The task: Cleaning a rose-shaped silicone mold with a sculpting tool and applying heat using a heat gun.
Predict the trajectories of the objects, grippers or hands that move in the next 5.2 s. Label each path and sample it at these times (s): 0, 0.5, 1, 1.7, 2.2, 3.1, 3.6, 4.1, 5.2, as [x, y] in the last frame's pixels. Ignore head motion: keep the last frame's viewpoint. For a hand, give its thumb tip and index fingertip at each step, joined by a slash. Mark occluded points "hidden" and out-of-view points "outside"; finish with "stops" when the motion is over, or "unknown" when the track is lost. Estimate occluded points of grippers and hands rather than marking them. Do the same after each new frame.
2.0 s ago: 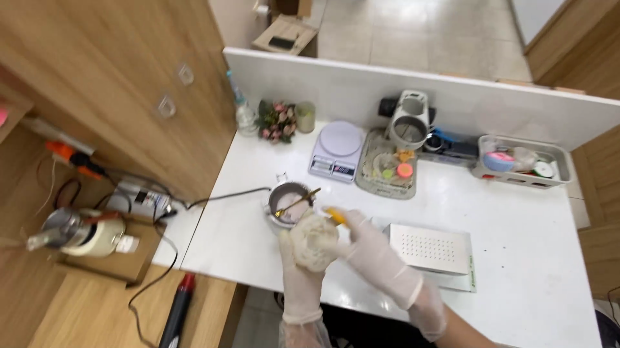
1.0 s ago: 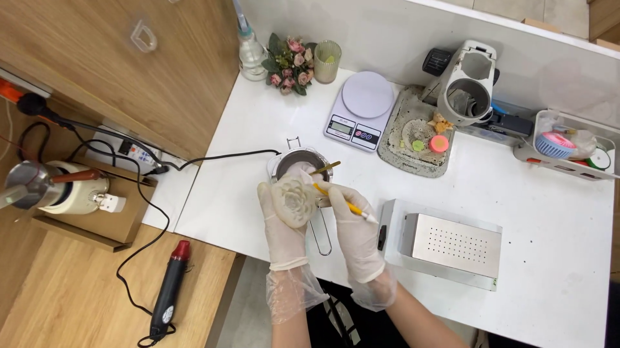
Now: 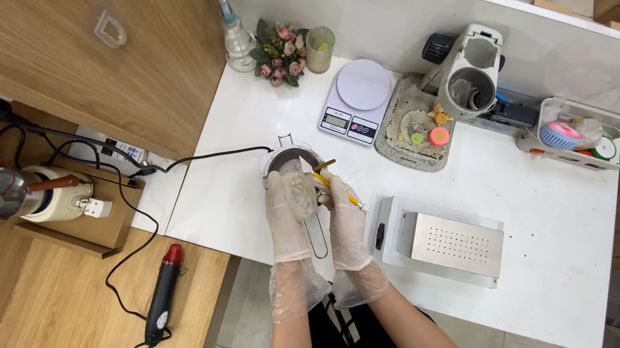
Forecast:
yellow sculpting tool with white tips: [337, 190] [325, 210] [329, 199] [334, 189] [339, 188] [338, 186] [338, 186] [336, 188] [352, 204]
left hand: [270, 174]/[291, 169] [259, 175]/[289, 168] [267, 170]/[298, 172] [264, 168]/[294, 165] [261, 168]/[292, 164] [266, 168]/[298, 167] [262, 168]/[295, 166] [263, 168]/[296, 165] [258, 171]/[297, 161]
right hand: [335, 179]/[322, 175] [308, 202]/[309, 190] [317, 197]/[315, 187] [319, 186]/[318, 180] [325, 181]/[321, 176] [326, 180]/[321, 177] [328, 180]/[321, 176] [325, 182]/[320, 177] [332, 192]/[329, 192]

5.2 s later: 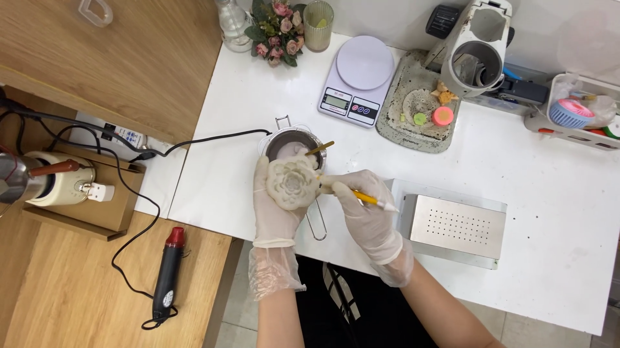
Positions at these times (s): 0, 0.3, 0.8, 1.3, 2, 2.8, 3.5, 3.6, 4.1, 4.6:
white rose-shaped silicone mold: [292, 183] [298, 185] [301, 194] [299, 190] [302, 173] [292, 157] [281, 143] [284, 141] [288, 149] [287, 152]
yellow sculpting tool with white tips: [355, 194] [344, 185] [348, 174] [341, 170] [336, 157] [329, 143] [358, 140] [357, 143] [342, 151] [342, 150]
left hand: [258, 161]/[298, 150] [267, 160]/[302, 153] [278, 159]/[299, 151] [273, 158]/[302, 157] [273, 140]/[297, 145] [275, 119]/[293, 131] [265, 104]/[277, 117] [265, 104]/[275, 116] [271, 112]/[283, 125] [271, 114]/[282, 131]
right hand: [334, 182]/[330, 182] [331, 178]/[325, 182] [337, 166]/[330, 174] [339, 158]/[323, 168] [341, 145]/[323, 151] [334, 134]/[315, 138] [346, 133]/[331, 132] [343, 135]/[328, 133] [333, 144]/[320, 144] [332, 144]/[320, 146]

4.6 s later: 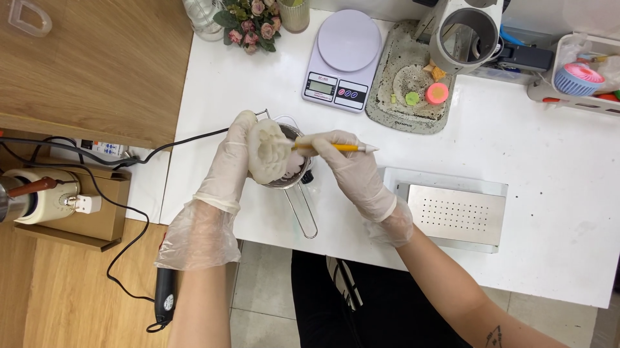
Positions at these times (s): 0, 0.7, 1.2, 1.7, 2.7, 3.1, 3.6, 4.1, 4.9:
yellow sculpting tool with white tips: [327, 146] [334, 152] [326, 156] [326, 148] [331, 144] [332, 150] [334, 154] [336, 151] [334, 189]
left hand: [245, 114]/[263, 127] [243, 116]/[260, 124] [247, 117]/[266, 123] [246, 120]/[265, 126] [247, 120]/[276, 131] [243, 117]/[270, 126] [246, 122]/[271, 128] [241, 119]/[268, 122] [233, 114]/[280, 119]
right hand: [316, 142]/[303, 143] [317, 150]/[309, 149] [307, 153]/[302, 149] [323, 137]/[309, 148] [321, 142]/[310, 148] [323, 148]/[313, 151] [320, 154]/[311, 158] [325, 149]/[315, 155] [319, 184]/[313, 184]

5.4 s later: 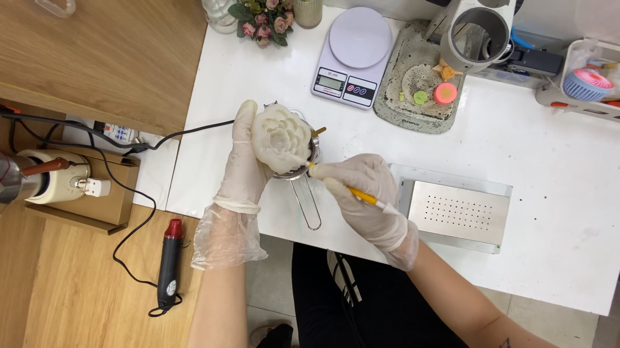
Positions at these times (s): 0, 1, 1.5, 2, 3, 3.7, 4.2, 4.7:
white rose-shaped silicone mold: [281, 138] [281, 142] [272, 144] [274, 144] [283, 157] [284, 150] [294, 132] [293, 130]
yellow sculpting tool with white tips: [346, 187] [345, 159] [326, 183] [327, 178] [326, 168] [330, 164] [341, 141] [343, 138]
left hand: [240, 106]/[281, 113] [241, 117]/[273, 117] [236, 122]/[267, 117] [238, 119]/[277, 114] [262, 127]/[294, 129] [273, 123]/[295, 118] [290, 105]/[308, 110] [280, 98]/[305, 104]
right hand: [325, 178]/[320, 172] [326, 155]/[317, 150] [317, 173]/[306, 172] [313, 175]/[307, 169] [315, 161]/[305, 165] [333, 151]/[313, 159] [332, 132]/[317, 141] [334, 133]/[322, 141]

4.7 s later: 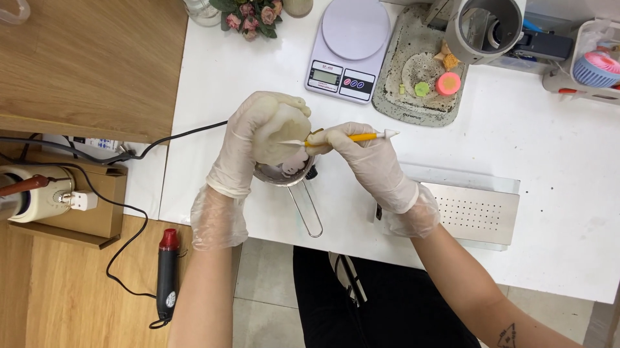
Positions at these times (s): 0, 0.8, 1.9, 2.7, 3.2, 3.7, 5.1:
white rose-shaped silicone mold: [283, 135] [271, 136] [265, 138] [271, 136] [278, 145] [279, 114] [267, 156]
yellow sculpting tool with white tips: [338, 139] [333, 171] [330, 167] [344, 156] [345, 145] [336, 138] [309, 173]
left hand: [267, 103]/[295, 105] [237, 101]/[282, 98] [224, 108]/[263, 96] [248, 99]/[276, 94] [264, 96]/[284, 124] [290, 107]/[264, 119] [228, 119]/[277, 124]
right hand: [329, 134]/[316, 143] [308, 165]/[306, 159] [326, 154]/[306, 161] [345, 143]/[325, 154] [328, 141]/[321, 137] [322, 133]/[312, 136] [288, 174]/[296, 174]

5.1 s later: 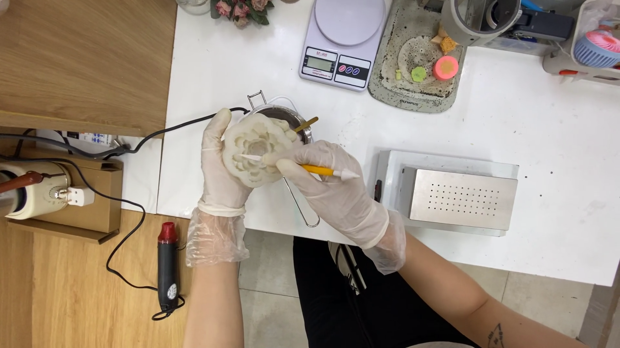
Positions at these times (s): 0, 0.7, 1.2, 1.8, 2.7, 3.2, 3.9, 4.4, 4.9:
white rose-shaped silicone mold: [260, 150] [274, 160] [284, 181] [299, 176] [292, 188] [291, 187] [295, 192] [306, 184] [307, 184]
yellow sculpting tool with white tips: [303, 167] [320, 162] [346, 147] [360, 153] [364, 146] [362, 160] [353, 176] [376, 204] [375, 203]
left hand: [218, 113]/[270, 117] [243, 112]/[286, 127] [263, 117]/[298, 138] [262, 122]/[310, 142] [272, 132]/[307, 144] [271, 133]/[304, 140] [284, 137]/[305, 136] [270, 132]/[302, 140] [246, 138]/[307, 140]
right hand: [281, 170]/[289, 169] [306, 160]/[297, 163] [325, 146]/[317, 158] [338, 151]/[329, 162] [358, 141]/[347, 160] [346, 160]/[337, 174] [323, 178]/[322, 188] [343, 196]/[339, 205] [373, 191]/[354, 208]

